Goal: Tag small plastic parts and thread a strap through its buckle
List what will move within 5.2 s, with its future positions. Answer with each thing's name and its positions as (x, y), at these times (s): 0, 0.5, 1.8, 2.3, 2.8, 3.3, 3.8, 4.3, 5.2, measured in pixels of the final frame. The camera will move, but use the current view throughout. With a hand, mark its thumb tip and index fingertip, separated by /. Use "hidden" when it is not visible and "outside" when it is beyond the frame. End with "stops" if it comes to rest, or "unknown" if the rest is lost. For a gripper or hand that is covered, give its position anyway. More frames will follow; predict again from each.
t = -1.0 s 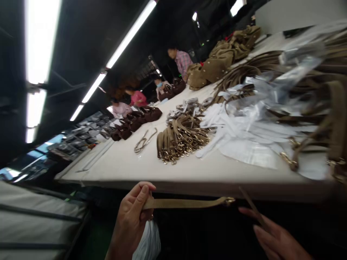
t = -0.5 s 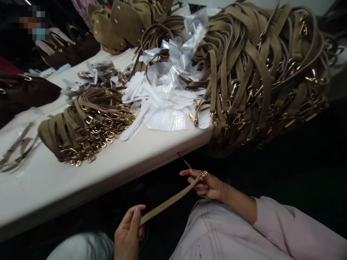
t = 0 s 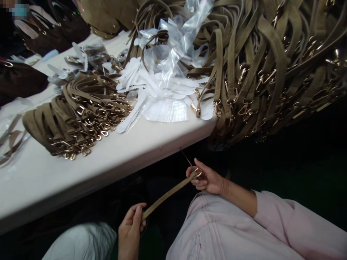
short olive strap with gold buckle: (164, 197) (157, 199) (171, 194) (162, 190) (164, 189) (174, 191) (179, 191) (160, 207) (180, 206)
long olive strap with holes: (188, 160) (181, 170) (180, 178) (180, 194) (181, 191) (182, 189) (183, 190) (181, 196) (174, 209)
left hand: (142, 207)/(145, 205) (139, 213)/(142, 208) (174, 194)/(173, 188) (158, 190)/(158, 184) (160, 189)/(161, 183) (172, 192)/(174, 183) (178, 190)/(180, 187) (158, 209)/(156, 206) (178, 209)/(181, 202)
right hand: (194, 159)/(189, 176) (185, 183)/(182, 179) (185, 177)/(181, 185) (184, 191)/(185, 202) (184, 188)/(184, 199) (183, 188)/(183, 198) (179, 187)/(176, 179) (191, 184)/(186, 188) (187, 198)/(179, 189)

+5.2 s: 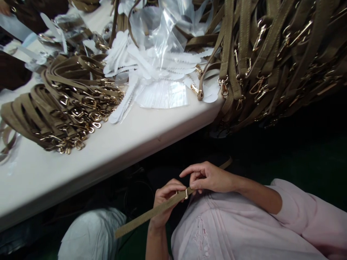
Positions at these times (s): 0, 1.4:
short olive strap with gold buckle: (182, 195) (179, 181)
long olive strap with holes: (176, 199) (201, 172)
left hand: (180, 199)/(184, 191) (185, 183)/(187, 177)
right hand: (189, 188)/(180, 179) (188, 180)/(187, 183)

